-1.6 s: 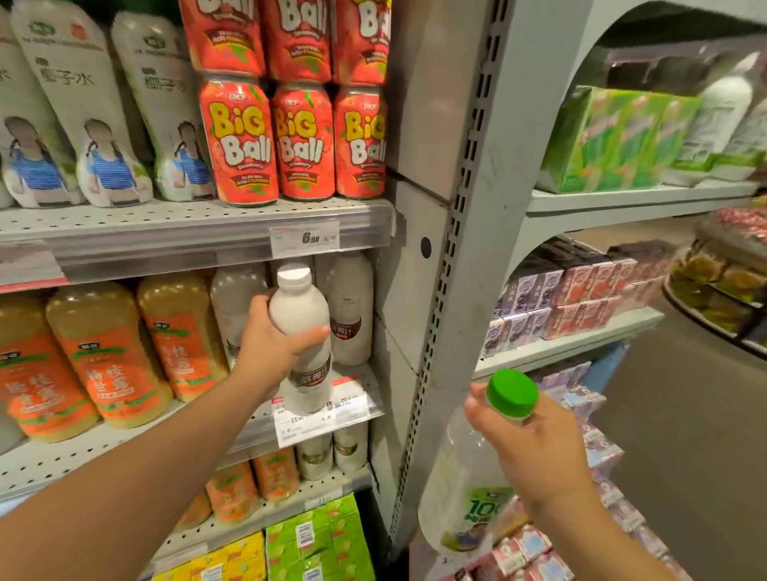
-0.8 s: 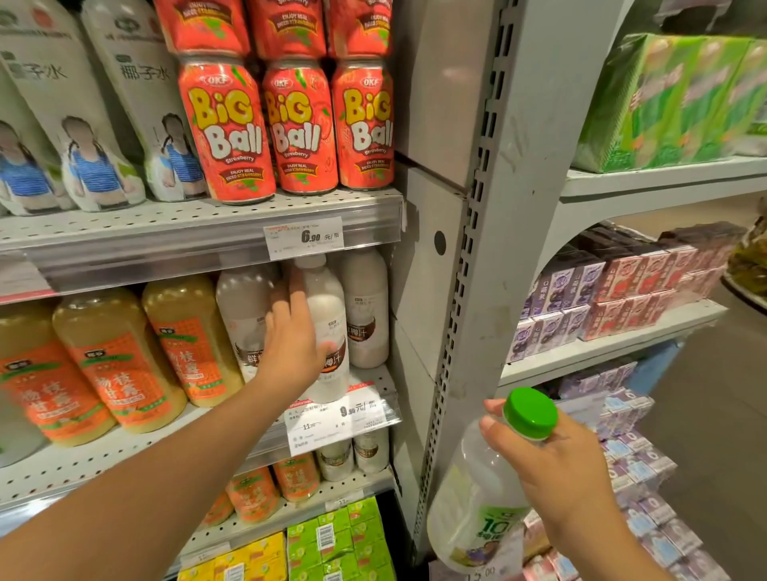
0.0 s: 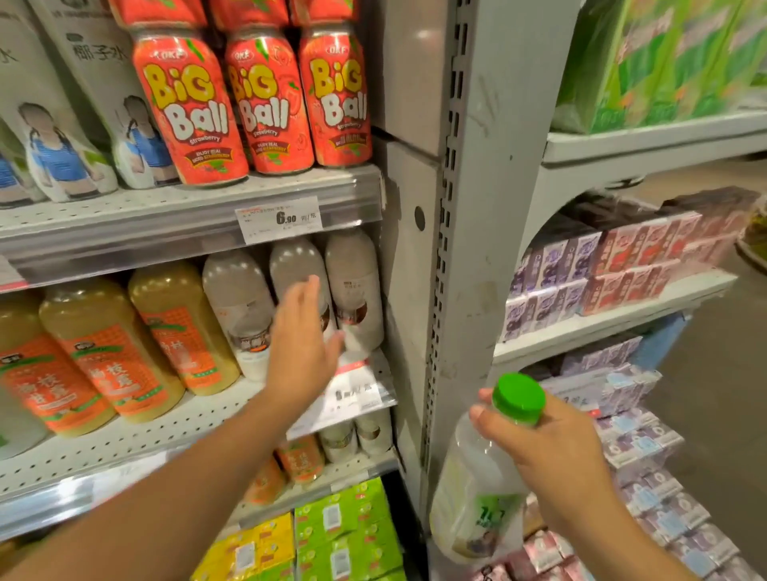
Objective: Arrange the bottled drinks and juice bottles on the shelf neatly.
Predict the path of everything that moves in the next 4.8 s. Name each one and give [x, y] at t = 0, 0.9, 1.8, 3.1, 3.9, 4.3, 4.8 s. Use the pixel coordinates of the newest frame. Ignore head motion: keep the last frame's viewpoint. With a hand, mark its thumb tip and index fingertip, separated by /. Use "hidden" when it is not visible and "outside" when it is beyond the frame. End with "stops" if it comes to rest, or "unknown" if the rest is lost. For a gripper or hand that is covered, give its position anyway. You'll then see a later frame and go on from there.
coconut water bottle with green cap: [485, 473] outside outside outside outside outside outside
left hand: [342, 332]/[320, 288] outside outside outside outside outside outside
right hand: [468, 410]/[479, 395] outside outside outside outside outside outside

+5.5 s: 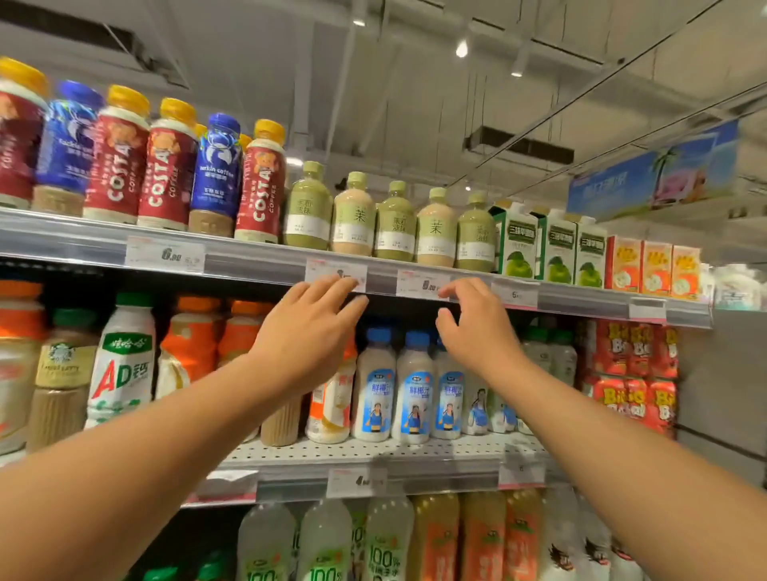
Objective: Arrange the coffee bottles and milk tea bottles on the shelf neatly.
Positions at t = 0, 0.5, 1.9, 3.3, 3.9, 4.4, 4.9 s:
green jasmine milk tea bottle: [308, 210] [308, 210] [332, 204] [298, 193] [230, 210] [224, 221] [223, 220]
beige jasmine milk tea bottle: [436, 230] [436, 230] [436, 230] [438, 224] [312, 190] [306, 210] [304, 209]
left hand: [339, 337]/[357, 298] [362, 278]/[354, 252] [358, 199]/[353, 151] [313, 173]/[281, 156] [241, 186]/[232, 175] [237, 200]/[234, 185] [239, 199]/[233, 183]
right hand: [444, 309]/[439, 293] [434, 273]/[443, 262] [435, 274]/[445, 268] [414, 230]/[445, 196] [290, 194]/[318, 159] [289, 208]/[314, 197] [282, 227]/[317, 161]

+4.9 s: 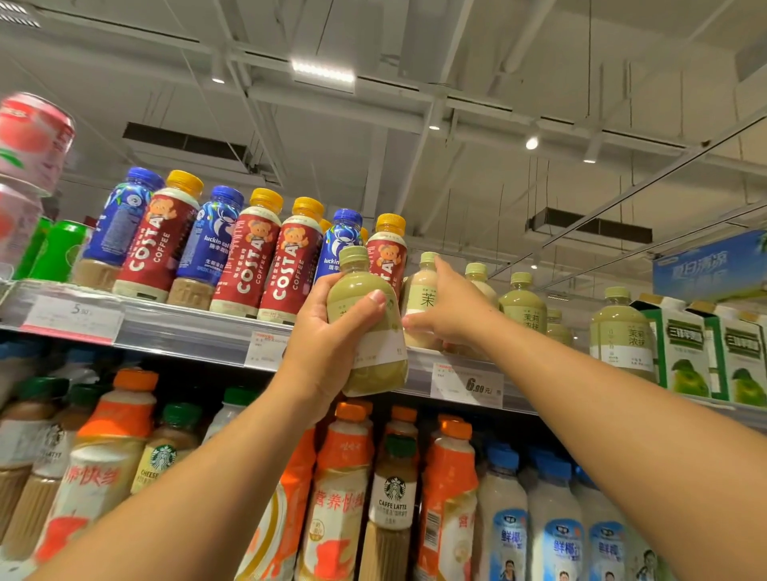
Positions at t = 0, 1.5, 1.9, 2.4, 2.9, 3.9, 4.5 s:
green jasmine milk tea bottle: [364, 323] [581, 318] [560, 324] [559, 325] [553, 325] [569, 325] [569, 325]
left hand: [383, 300]/[370, 280] [481, 426]/[496, 381] [489, 389]/[499, 358] [482, 384]/[494, 350] [477, 391]/[490, 347] [320, 402]/[375, 340] [336, 411]/[371, 344]
right hand: [398, 321]/[436, 252] [574, 336]/[608, 280] [545, 343]/[590, 296] [545, 352]/[586, 286] [544, 348]/[590, 288] [579, 418]/[573, 360] [439, 399]/[451, 342]

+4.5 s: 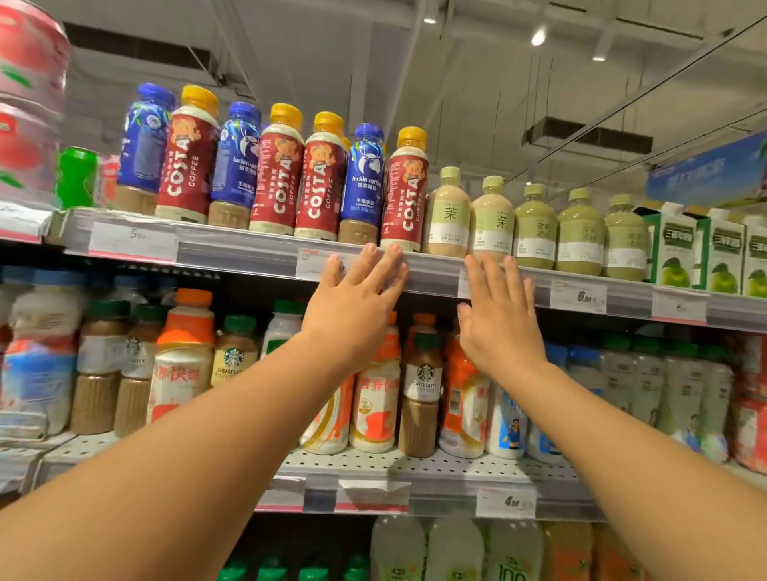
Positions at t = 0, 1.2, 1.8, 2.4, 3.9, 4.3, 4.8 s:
Starbucks caffe latte bottle: [421, 395] [416, 388] [99, 449] [11, 448] [264, 453] [268, 466] [193, 459]
orange and white milk drink bottle: [182, 359] [182, 359] [182, 359] [178, 372] [428, 391] [423, 390] [408, 381]
left hand: [378, 312]/[405, 254] [339, 420]/[344, 366] [120, 429]/[124, 383] [11, 432]/[20, 385] [299, 438]/[286, 400] [304, 453]/[292, 413] [216, 445]/[220, 396]
right hand: [463, 300]/[474, 250] [395, 339]/[416, 331] [92, 336]/[127, 339] [145, 304]/[203, 285] [419, 323]/[440, 311] [417, 326]/[443, 302] [175, 374]/[204, 348]

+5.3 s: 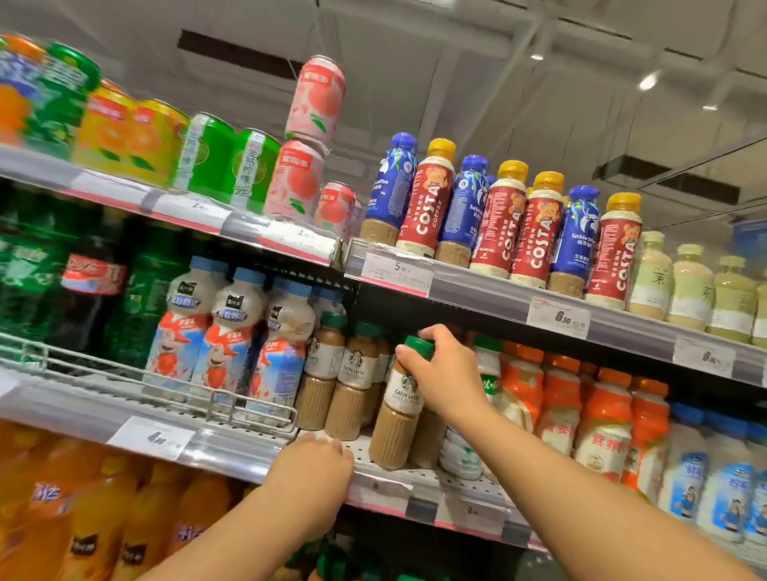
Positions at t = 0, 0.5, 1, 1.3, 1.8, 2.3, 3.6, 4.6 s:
Starbucks caffe latte bottle: [401, 404] [394, 400] [392, 401] [392, 400] [397, 388] stops
blue Luckin coffee bottle: [575, 242] [575, 242] [575, 242] [575, 242] [575, 242] [575, 242] [571, 244] [485, 260]
left hand: [323, 486]/[338, 462] [333, 450]/[338, 443] [339, 446]/[340, 438] [339, 445]/[339, 436] [338, 448]/[340, 437] [350, 456]/[346, 446] [447, 297]/[448, 254] [540, 259]/[505, 246]
right hand: [399, 345]/[415, 332] [393, 338]/[412, 330] [378, 393]/[398, 325] [379, 391]/[399, 324] [394, 358]/[390, 313] [513, 302]/[527, 282] [573, 190]/[587, 183] [499, 160]/[526, 167]

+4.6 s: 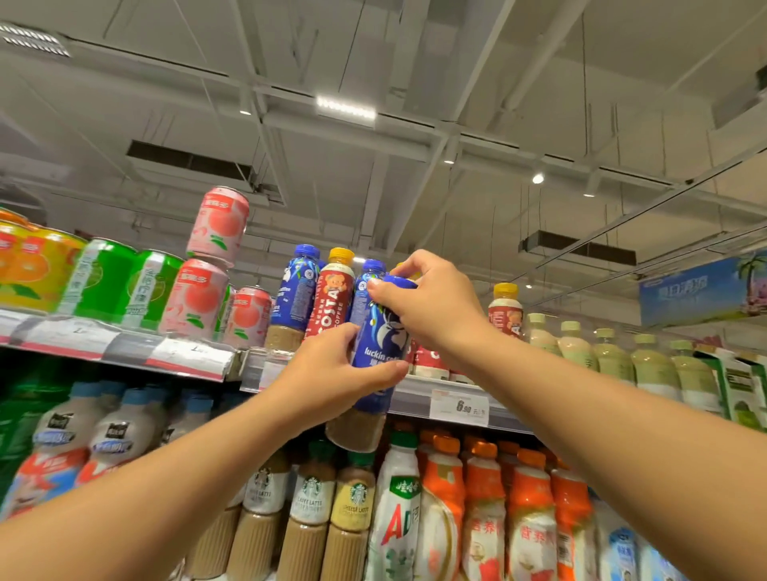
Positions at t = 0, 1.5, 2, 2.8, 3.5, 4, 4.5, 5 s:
blue Luckin coffee bottle: [374, 363] [304, 376] [390, 374] [392, 382] [395, 383] [395, 383] [396, 378] [400, 372]
red Costa coffee bottle: [331, 297] [353, 297] [496, 308] [476, 331] stops
left hand: [408, 365]/[386, 350] [313, 372]/[314, 357] [411, 368]/[398, 371] [420, 376]/[410, 363] [421, 381]/[415, 366] [423, 381]/[416, 368] [424, 374]/[415, 366] [402, 371]/[395, 351]
right hand: [366, 277]/[393, 280] [357, 237]/[371, 233] [498, 244]/[504, 237] [473, 278]/[474, 279] [472, 363]/[484, 332] [469, 362]/[479, 336] [419, 385]/[426, 373] [376, 418]/[404, 377]

